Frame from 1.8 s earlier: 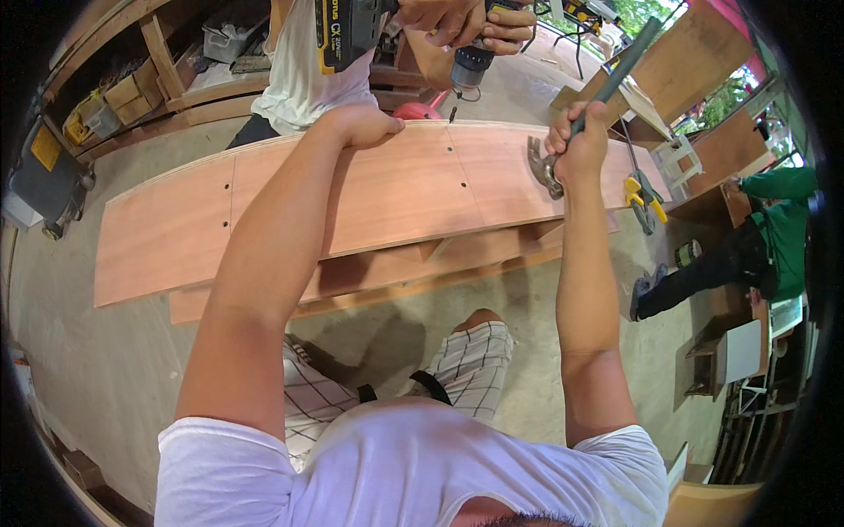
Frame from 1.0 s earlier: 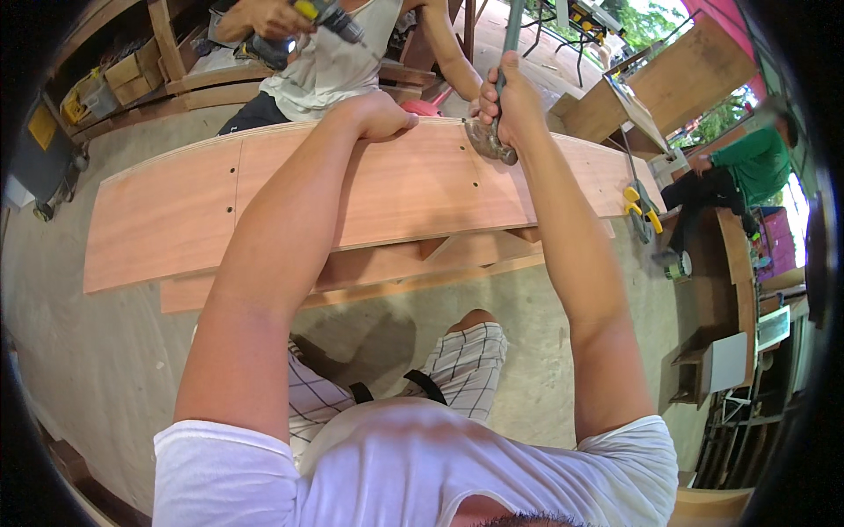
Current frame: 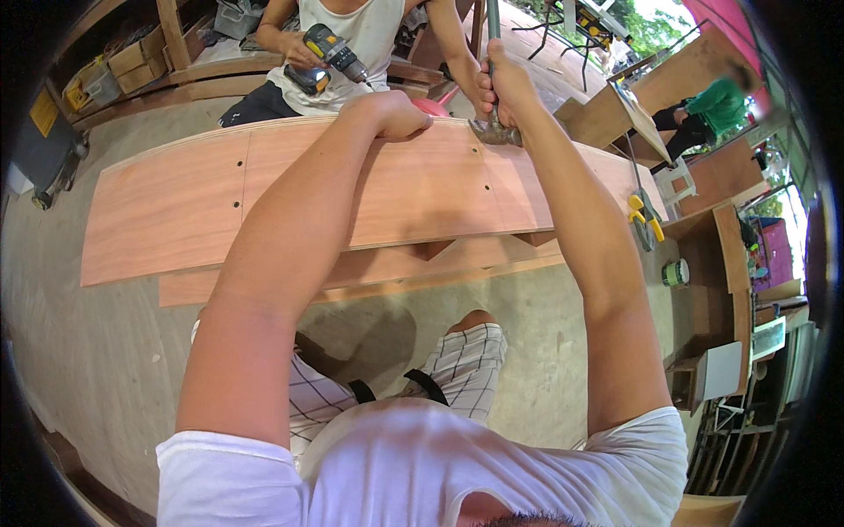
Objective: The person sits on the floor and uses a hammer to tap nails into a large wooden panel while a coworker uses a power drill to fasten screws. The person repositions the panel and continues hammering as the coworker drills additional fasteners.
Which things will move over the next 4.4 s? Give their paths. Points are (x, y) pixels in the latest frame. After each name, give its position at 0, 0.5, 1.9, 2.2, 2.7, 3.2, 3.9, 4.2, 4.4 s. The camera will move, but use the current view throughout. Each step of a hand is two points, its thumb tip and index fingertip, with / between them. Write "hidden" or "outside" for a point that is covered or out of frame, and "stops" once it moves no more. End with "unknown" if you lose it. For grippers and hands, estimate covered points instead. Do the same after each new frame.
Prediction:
right hand: (490, 38)/(483, 68) (472, 37)/(476, 66) outside/(491, 10) outside/(484, 8) outside/(480, 11) outside/(483, 9) stops

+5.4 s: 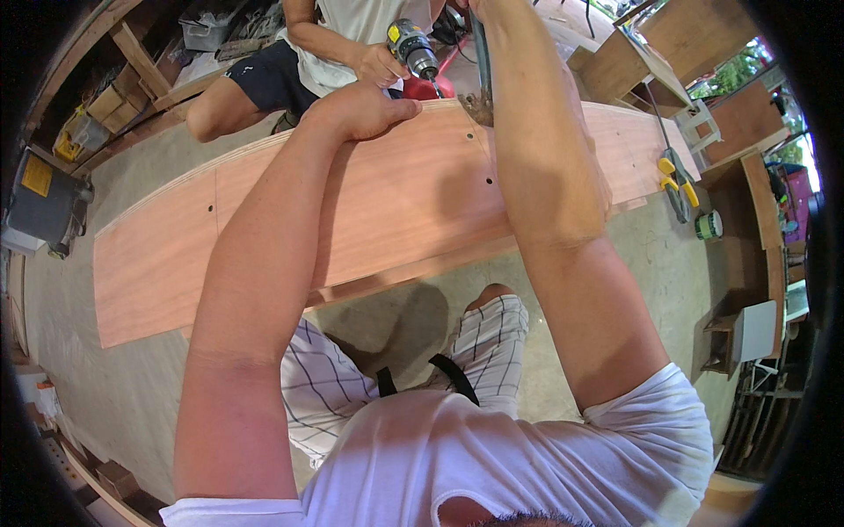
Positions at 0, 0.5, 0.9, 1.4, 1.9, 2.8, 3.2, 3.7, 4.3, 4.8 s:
claw hammer with gray-green handle: (481, 53) (482, 51) (482, 51) (480, 49) (467, 46) (545, 68) (659, 117) (652, 124) (653, 138) (650, 145)
left hand: (417, 111)/(384, 112) (418, 109)/(392, 101) (419, 110)/(388, 111) (419, 110)/(385, 113) (413, 111)/(371, 126) (408, 101)/(371, 113) (401, 88)/(370, 97) (399, 89)/(358, 101) (384, 103)/(349, 123) (382, 107)/(350, 124)
right hand: outside outside outside outside outside (527, 20)/(520, 37) (671, 88)/(658, 100) (661, 90)/(649, 99) (673, 111)/(650, 124) (667, 108)/(651, 123)

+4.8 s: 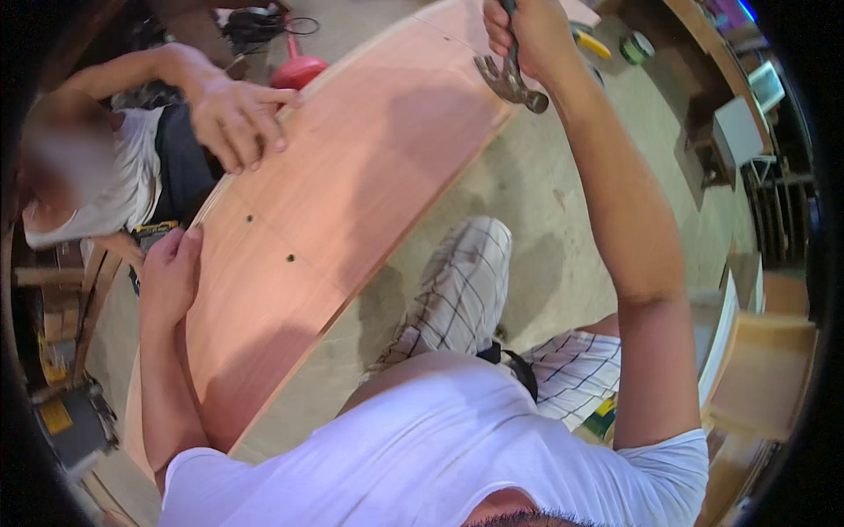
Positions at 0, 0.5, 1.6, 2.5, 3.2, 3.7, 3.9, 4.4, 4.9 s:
claw hammer with gray-green handle: (509, 26) (643, 144) (617, 158) stops
left hand: (195, 225)/(189, 255) (182, 243)/(180, 273) (193, 239)/(199, 261) (202, 246)/(206, 250) stops
right hand: outside (679, 118)/(636, 135) (627, 151)/(607, 166) stops

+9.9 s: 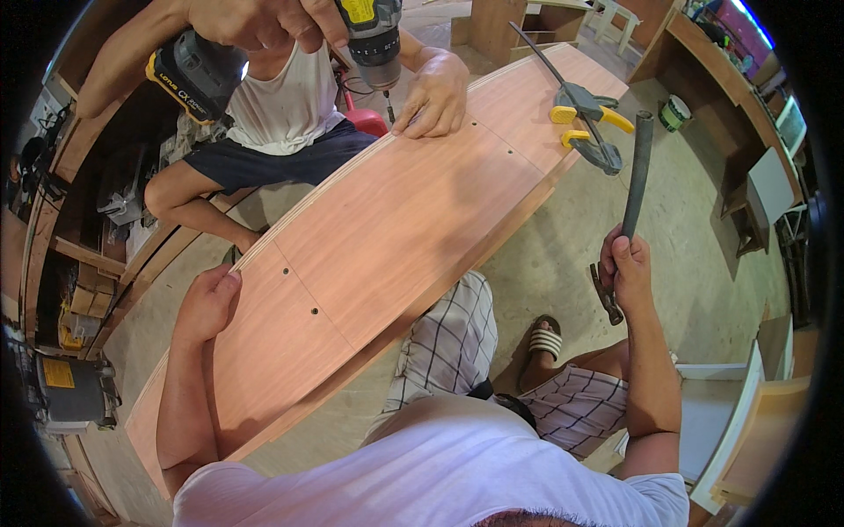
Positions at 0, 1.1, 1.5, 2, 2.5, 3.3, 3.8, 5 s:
claw hammer with gray-green handle: (626, 237) (629, 238) (628, 238) (628, 238) (627, 239) (628, 238) (627, 239) (535, 135)
left hand: (236, 274)/(239, 284) (235, 275)/(237, 284) (235, 274)/(238, 282) (235, 275)/(238, 281) (234, 274)/(238, 284) (235, 275)/(238, 281) (235, 270)/(239, 279) (377, 153)/(366, 169)
right hand: (621, 236)/(609, 253) (622, 237)/(610, 253) (622, 237)/(611, 252) (622, 237)/(610, 251) (621, 236)/(610, 252) (622, 237)/(610, 253) (629, 240)/(610, 251) (545, 78)/(517, 116)

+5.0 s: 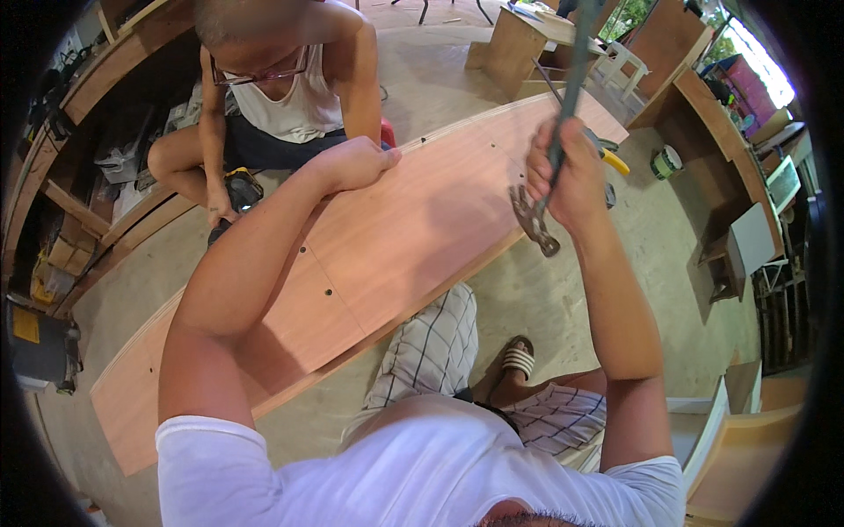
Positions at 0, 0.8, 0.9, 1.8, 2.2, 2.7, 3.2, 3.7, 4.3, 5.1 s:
claw hammer with gray-green handle: (555, 161) (455, 97) (450, 96) (413, 82) (420, 83) (424, 89) (425, 88) (428, 92) (435, 92) (437, 94)
left hand: (399, 154)/(383, 168) (408, 156)/(389, 169) (406, 155)/(388, 170) (413, 154)/(388, 175) (418, 158)/(393, 172) (414, 155)/(389, 173) (411, 159)/(392, 170) (411, 161)/(399, 170) (422, 153)/(398, 173) (421, 156)/(397, 172)
right hand: (573, 115)/(542, 142) (457, 45)/(443, 89) (448, 45)/(438, 88) (390, 41)/(399, 77) (389, 48)/(406, 77) (386, 64)/(404, 79) (389, 67)/(406, 86) (390, 66)/(409, 84) (394, 64)/(411, 76) (393, 64)/(415, 75)

